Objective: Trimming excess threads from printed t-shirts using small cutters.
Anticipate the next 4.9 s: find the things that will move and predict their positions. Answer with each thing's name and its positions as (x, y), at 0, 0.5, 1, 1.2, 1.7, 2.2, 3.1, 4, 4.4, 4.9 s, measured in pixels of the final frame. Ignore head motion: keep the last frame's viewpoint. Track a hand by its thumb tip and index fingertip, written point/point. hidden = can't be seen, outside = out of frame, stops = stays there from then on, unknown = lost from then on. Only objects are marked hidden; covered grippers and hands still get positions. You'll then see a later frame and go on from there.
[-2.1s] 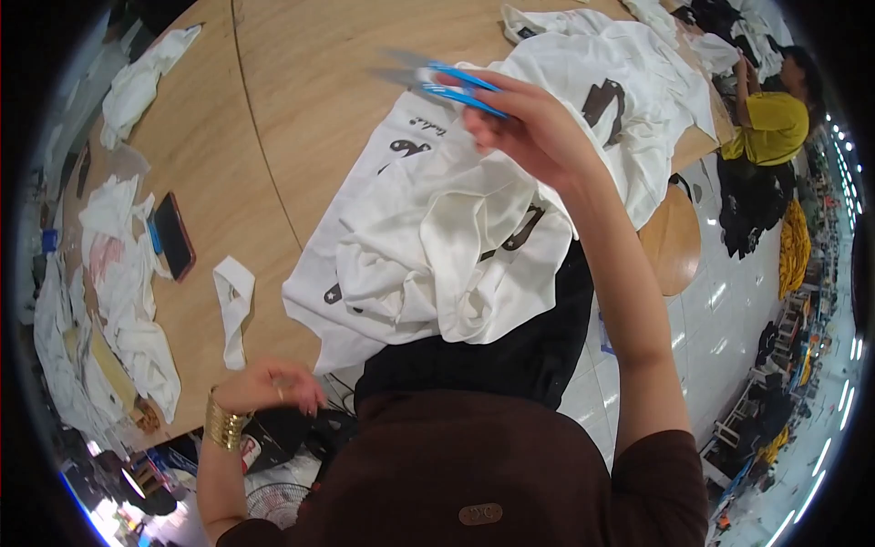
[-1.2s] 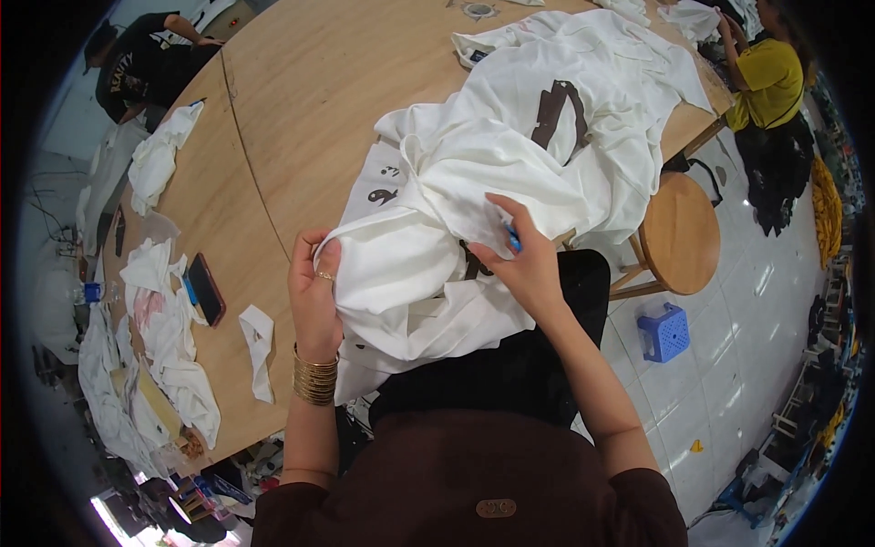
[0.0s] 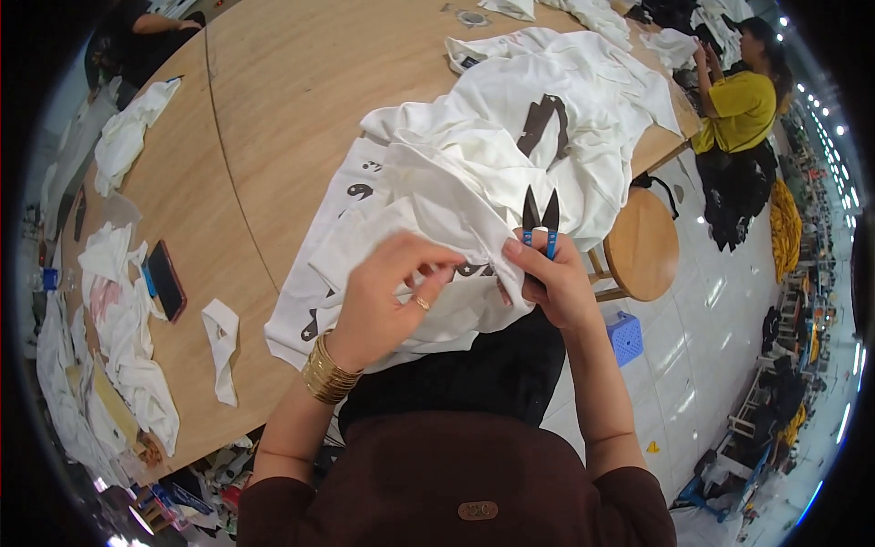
blue-handled thread snips: (540, 232) (572, 228) (580, 198) (590, 204) (505, 270) (492, 342) (464, 339) (460, 329) (481, 332) (517, 319)
white T-shirt with brown print: (431, 239) (458, 252) (446, 242) (444, 241) (436, 231) (429, 220) (422, 223) (428, 220) stops
left hand: (446, 287)/(456, 270) (433, 248)/(427, 255) (424, 280)/(421, 272) (428, 295)/(423, 276) (415, 296)/(417, 280) (401, 294)/(394, 287) (394, 310)/(393, 313) (400, 312)/(400, 312) (401, 314)/(404, 314) (405, 303)/(388, 311)
right hand: (507, 240)/(509, 265) (526, 257)/(523, 256) (538, 204)/(533, 211) (548, 209)/(543, 215) (472, 289)/(471, 258) (476, 334)/(450, 330) (440, 341)/(442, 357) (445, 311)/(439, 348) (468, 271)/(475, 342) (458, 317)/(462, 299)

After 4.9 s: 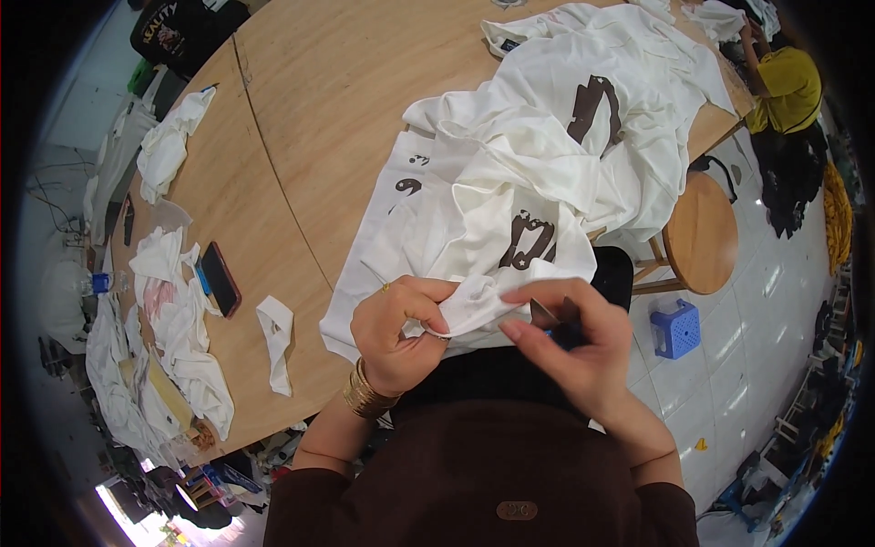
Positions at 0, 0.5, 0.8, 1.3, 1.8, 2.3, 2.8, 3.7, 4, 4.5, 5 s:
blue-handled thread snips: (563, 328) (539, 289) (528, 315) (522, 354) (507, 359) (502, 354) (555, 328) (510, 359) (515, 355) (507, 366) (506, 363)
left hand: (452, 306)/(433, 316) (428, 306)/(427, 301) (419, 287)/(415, 277) (433, 302)/(434, 297) (449, 317)/(436, 318) (449, 319)/(436, 320) (443, 317)/(431, 312) (454, 327)/(439, 315) (463, 326)/(431, 317) (464, 327)/(432, 317) (471, 334)/(436, 321)
right hand: (503, 325)/(508, 306) (509, 283)/(510, 269) (485, 315)/(490, 297) (491, 343)/(487, 365) (466, 340)/(470, 385) (463, 336)/(467, 381) (504, 309)/(508, 299) (473, 333)/(463, 388) (480, 324)/(467, 380) (470, 337)/(464, 395) (471, 333)/(459, 397)

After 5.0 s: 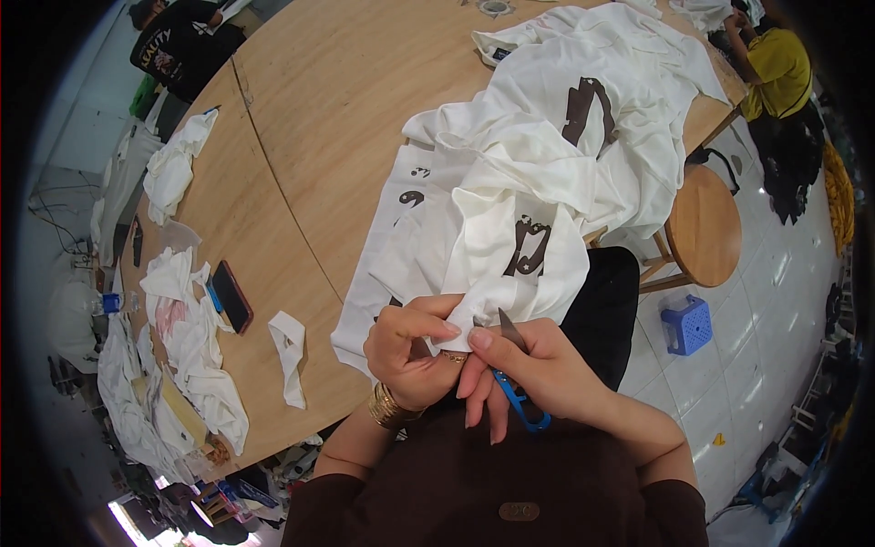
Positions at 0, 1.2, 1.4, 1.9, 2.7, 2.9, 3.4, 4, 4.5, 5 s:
blue-handled thread snips: (511, 361) (533, 337) (544, 339) (568, 302) (544, 318) (551, 336) (623, 314) (547, 352) (545, 349) (534, 339)
white T-shirt with brown print: (473, 237) (448, 230) (454, 237) (473, 228) (475, 231) (470, 234) (482, 233) (488, 234) stops
left hand: (477, 335)/(442, 324) (486, 309)/(483, 302) (485, 312)/(480, 304) (457, 303)/(443, 297) (461, 366)/(482, 355) (453, 293)/(506, 290) (484, 301)/(476, 266) (497, 319)/(480, 271) (499, 321)/(470, 263) (496, 313)/(475, 262)
right hand: (475, 333)/(468, 397) (530, 274)/(527, 335) (545, 271)/(540, 336) (515, 294)/(509, 271) (520, 304)/(527, 287) (527, 318)/(530, 297) (584, 328)/(581, 292) (518, 349)/(518, 365) (516, 344)/(515, 375) (510, 332)/(505, 358)

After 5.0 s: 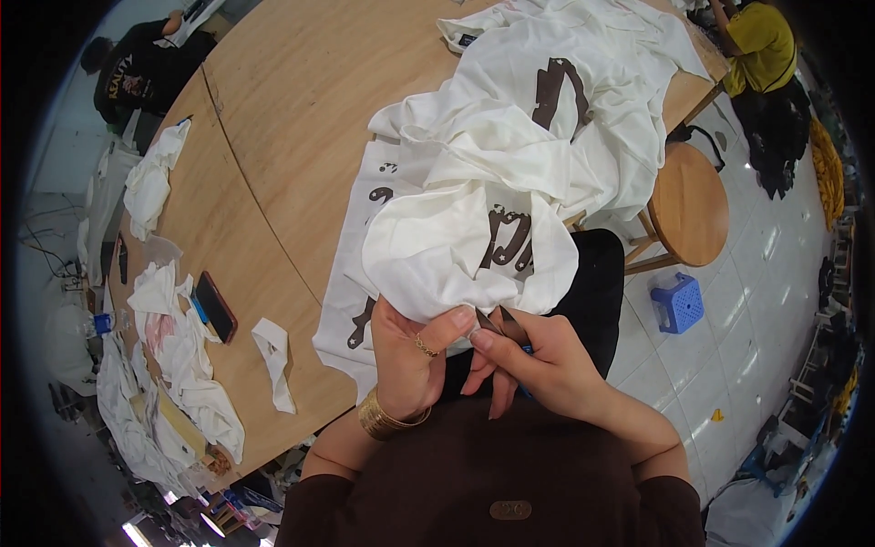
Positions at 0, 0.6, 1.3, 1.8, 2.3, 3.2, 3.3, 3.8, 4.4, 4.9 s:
blue-handled thread snips: (507, 338) (511, 329) (525, 319) (545, 347) (552, 283) (532, 341) (532, 340) (557, 334) (594, 282) (620, 213)
left hand: (464, 314)/(441, 262) (471, 310)/(441, 266) (468, 304)/(464, 274) (465, 298)/(449, 262) (476, 310)/(474, 290) (454, 286)/(455, 307) (453, 286)/(454, 307) (468, 303)/(469, 303) (452, 291)/(455, 302) (417, 292)/(414, 295)
right hand: (481, 333)/(479, 358) (486, 330)/(494, 340) (494, 311)/(489, 334) (497, 332)/(497, 292) (508, 311)/(516, 312) (507, 345)/(499, 360) (506, 344)/(500, 360) (542, 291)/(521, 337) (558, 267)/(561, 257) (597, 216)/(603, 213)

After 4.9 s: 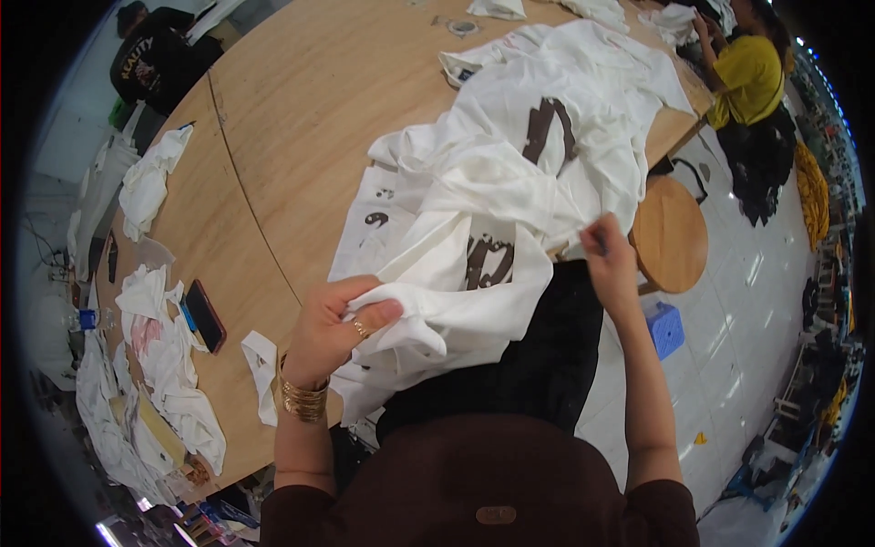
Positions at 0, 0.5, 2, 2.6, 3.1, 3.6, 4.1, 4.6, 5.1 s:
blue-handled thread snips: (596, 242) (510, 288) (493, 340) (491, 339) (495, 335) (513, 330) (616, 342) (561, 348) (510, 382)
white T-shirt with brown print: (451, 267) (435, 260) (439, 256) (441, 255) (442, 253) (444, 253) (432, 264) stops
left hand: (408, 311)/(405, 314) (429, 336)/(422, 326) (442, 325)/(447, 321) (445, 316)/(452, 323) (444, 317)/(453, 322) (465, 334)/(464, 334) (485, 365)/(476, 365) (465, 356)/(477, 339) (441, 334)/(446, 320)
right hand: (575, 245)/(580, 242) (470, 314)/(459, 277) (485, 354)/(487, 356) (486, 350)/(485, 347) (487, 349)/(490, 355) (477, 328)/(486, 350) (681, 283)/(650, 326) (515, 355)/(518, 320) (502, 361)/(499, 345)

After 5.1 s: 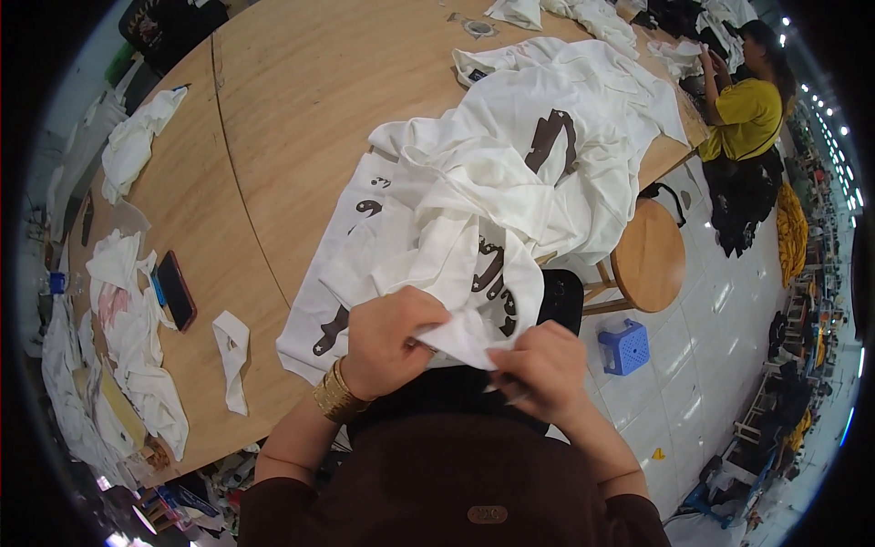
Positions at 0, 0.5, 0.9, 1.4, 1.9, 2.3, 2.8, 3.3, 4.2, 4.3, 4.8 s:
blue-handled thread snips: (503, 383) (496, 372) (522, 359) (765, 69) hidden hidden hidden (595, 117) (553, 322) (531, 329) (531, 334)
white T-shirt with brown print: (431, 253) (442, 250) (440, 254) (520, 207) (534, 31) outside (359, 10) (378, 166) (408, 206) stops
left hand: (436, 330)/(446, 315) (430, 331)/(425, 320) (436, 326)/(420, 312) (435, 78)/(424, 63) outside unknown
right hand: (495, 362)/(497, 345) (475, 359)/(469, 370) (473, 352)/(480, 325) (723, 68)/(709, 55) unknown

